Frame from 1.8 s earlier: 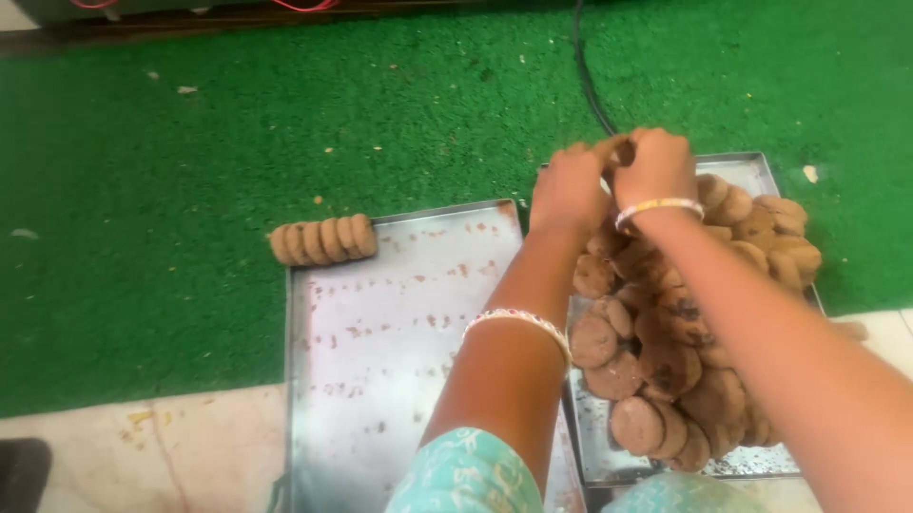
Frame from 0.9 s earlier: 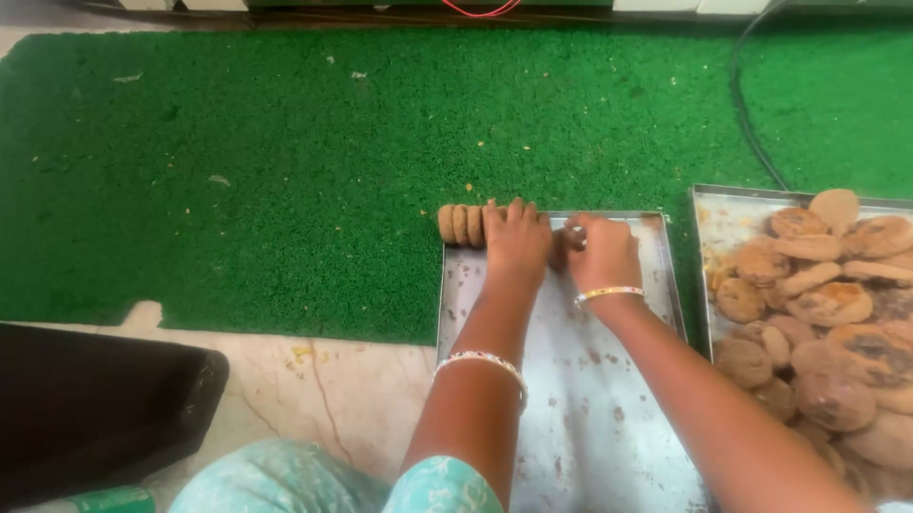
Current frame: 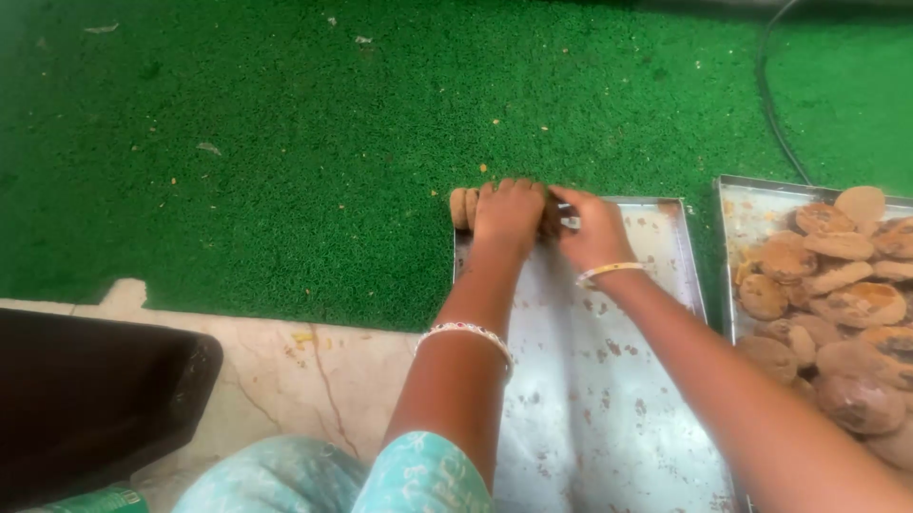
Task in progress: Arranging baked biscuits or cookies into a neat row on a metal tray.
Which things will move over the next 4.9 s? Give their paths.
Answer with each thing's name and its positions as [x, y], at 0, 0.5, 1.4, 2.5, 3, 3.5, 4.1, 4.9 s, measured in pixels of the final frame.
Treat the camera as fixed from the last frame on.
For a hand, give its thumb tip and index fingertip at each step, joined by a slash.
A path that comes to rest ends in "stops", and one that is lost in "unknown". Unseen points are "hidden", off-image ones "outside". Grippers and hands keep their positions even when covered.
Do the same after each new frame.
round brown cookie: hidden hidden hidden hidden hidden hidden [796, 217] [660, 228]
left hand: [528, 211]/[533, 196] [534, 211]/[539, 189] [532, 228]/[541, 197] [539, 224]/[542, 178] [571, 249]/[558, 159] [659, 225]/[683, 166] [773, 272]/[777, 242] [627, 244]/[646, 212]
right hand: [554, 220]/[549, 188] [566, 212]/[552, 182] [562, 214]/[556, 191] [549, 210]/[565, 164] [571, 216]/[585, 187] [686, 241]/[703, 195] [808, 229]/[802, 232] [670, 230]/[678, 218]

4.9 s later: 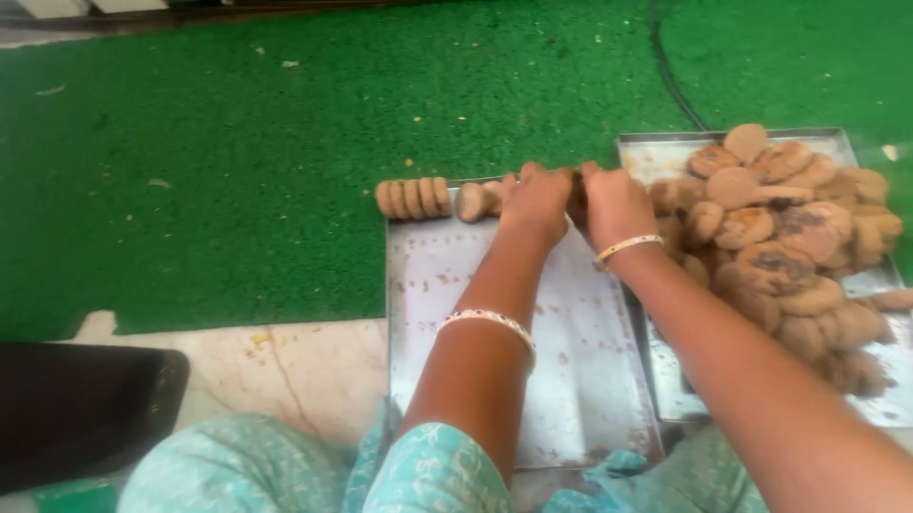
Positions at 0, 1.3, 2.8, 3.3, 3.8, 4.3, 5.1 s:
round brown cookie: [469, 202] [473, 192] hidden hidden hidden hidden [444, 199]
round brown cookie: [494, 198] [502, 192] hidden hidden hidden hidden [457, 194]
round brown cookie: [576, 194] [536, 205] [504, 205] [496, 199] [494, 194] [487, 190] [470, 191]
left hand: [553, 214]/[566, 182] [492, 220]/[509, 190] [474, 201]/[479, 188] [476, 205]/[479, 187] [476, 199]/[477, 182] [471, 205]/[474, 159] [602, 203]/[621, 161]
right hand: [582, 194]/[587, 182] [532, 199]/[538, 188] [503, 201]/[512, 184] [506, 206]/[496, 177] [503, 194]/[492, 172] [485, 193]/[487, 162] [644, 192]/[634, 172]

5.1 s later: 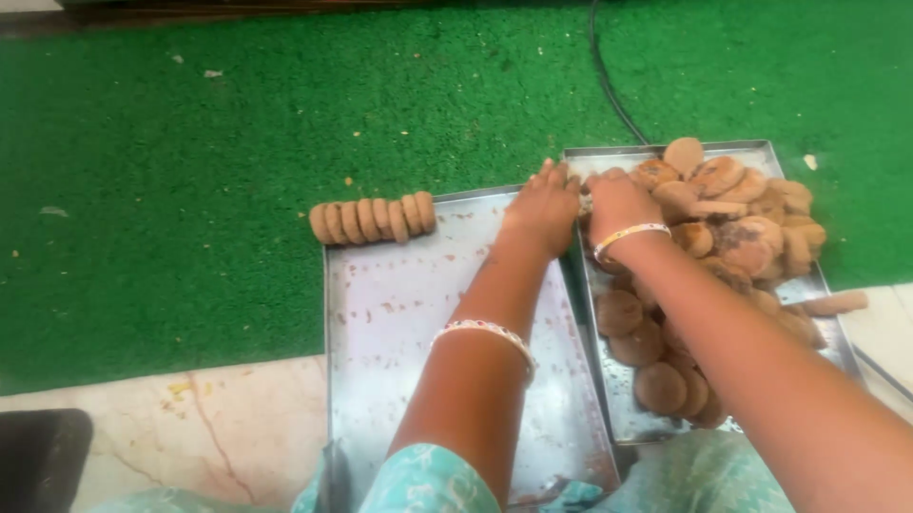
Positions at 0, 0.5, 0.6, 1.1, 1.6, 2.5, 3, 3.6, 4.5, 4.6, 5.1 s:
round brown cookie: hidden [598, 216] [593, 213] [511, 204] [444, 214] [445, 206] [442, 199] [444, 201] [431, 204] stops
left hand: [557, 217]/[574, 174] [567, 223]/[581, 184] [542, 216]/[565, 173] [432, 219]/[436, 192] [430, 210]/[438, 171] [438, 216]/[443, 195] [464, 228]/[444, 198] [449, 214]/[439, 189] [645, 251]/[624, 219] [635, 285]/[630, 230] [588, 226]/[590, 201]
right hand: [597, 205]/[586, 185] [622, 208]/[607, 201] [614, 206]/[594, 193] [513, 190]/[541, 197] [457, 211]/[472, 201] [469, 214]/[461, 189] [466, 210]/[454, 191] [456, 198]/[458, 186] [645, 228]/[617, 211] [651, 225]/[617, 203] [618, 209]/[604, 201]

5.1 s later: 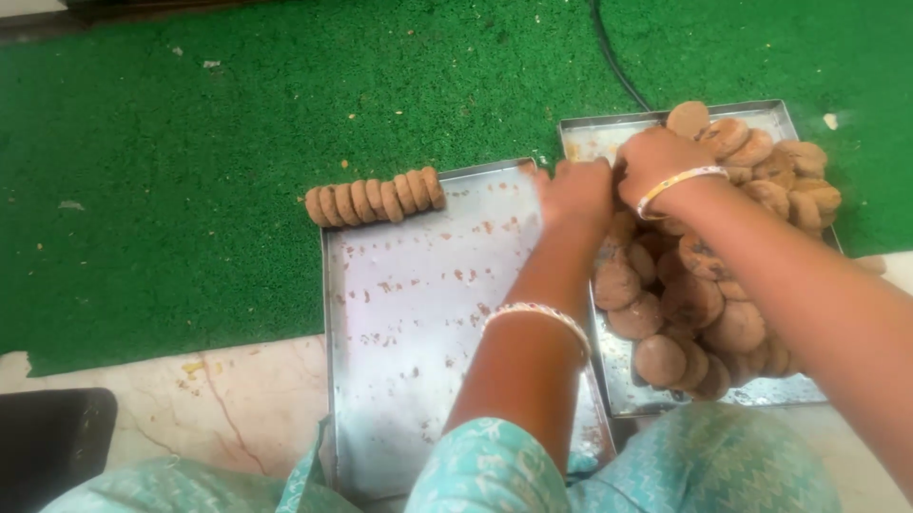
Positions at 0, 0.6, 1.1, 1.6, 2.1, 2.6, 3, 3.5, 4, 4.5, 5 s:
round brown cookie: [621, 174] [488, 206] [459, 186] [464, 183] [466, 182] [458, 181] stops
round brown cookie: hidden hidden hidden hidden hidden hidden hidden hidden [609, 128] [510, 191] [491, 182]
left hand: [601, 203]/[603, 178] [452, 199]/[452, 175] [462, 200]/[459, 169] [459, 192]/[457, 168] [459, 190]/[459, 163] [515, 184]/[508, 144] [615, 187]/[617, 158] [679, 170]/[689, 148] [574, 181]/[597, 122] [481, 194]/[490, 172] [474, 183]/[473, 153]
right hand: [631, 184]/[617, 178] [493, 196]/[518, 193] [469, 177]/[478, 161] [466, 174]/[473, 163] [476, 173]/[476, 161] [531, 187]/[528, 164] [653, 181]/[641, 159] [693, 158]/[702, 138] [598, 139]/[614, 122] [503, 184]/[525, 188] [486, 197]/[495, 178]

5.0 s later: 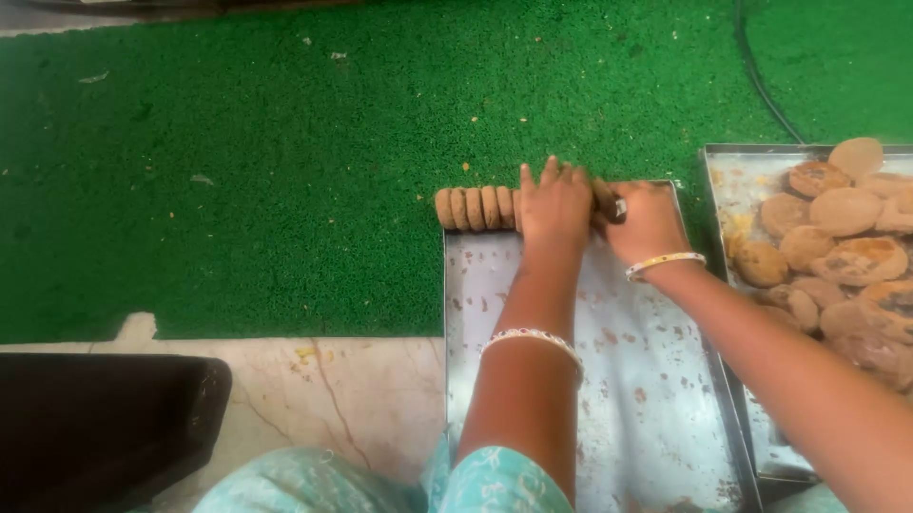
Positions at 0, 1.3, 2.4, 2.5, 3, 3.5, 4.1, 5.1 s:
round brown cookie: [602, 201] [595, 198] [596, 198] [594, 197] [584, 196] stops
round brown cookie: hidden hidden hidden hidden hidden [779, 207] [706, 188] [617, 202]
left hand: [574, 198]/[577, 166] [584, 196]/[590, 158] [587, 205]/[580, 150] [591, 203]/[588, 143] [724, 253]/[732, 192] [769, 261]/[771, 236] [715, 235]/[712, 190] [590, 201]/[597, 172]
right hand: [592, 216]/[603, 196] [605, 190]/[601, 187] [617, 195]/[617, 174] [629, 199]/[629, 179] [753, 215]/[750, 201] [813, 232]/[806, 225] [701, 195]/[729, 194] [612, 190]/[612, 190]

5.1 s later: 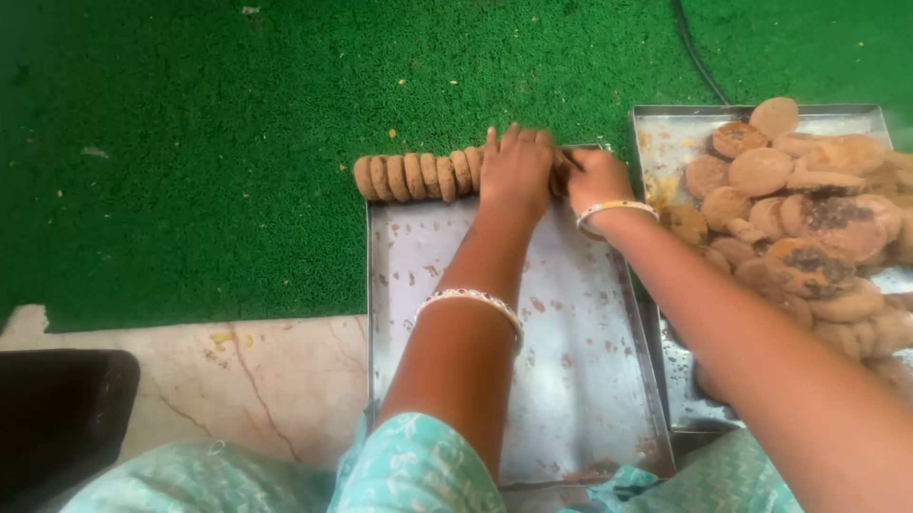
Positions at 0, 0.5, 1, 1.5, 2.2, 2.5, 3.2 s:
round brown cookie: [561, 171] [554, 169] [551, 162] [546, 158] [550, 159] [540, 158] [517, 157]
left hand: [535, 171]/[541, 140] [528, 163]/[533, 143] [531, 162]/[538, 143] [532, 170]/[537, 148] [536, 166]/[540, 148] [542, 161]/[540, 115] [672, 187]/[667, 174]
right hand: [556, 159]/[558, 160] [547, 151]/[549, 161] [545, 137]/[554, 144] [553, 145]/[557, 146] [558, 147]/[557, 143] [566, 151]/[569, 148] [683, 186]/[680, 178]

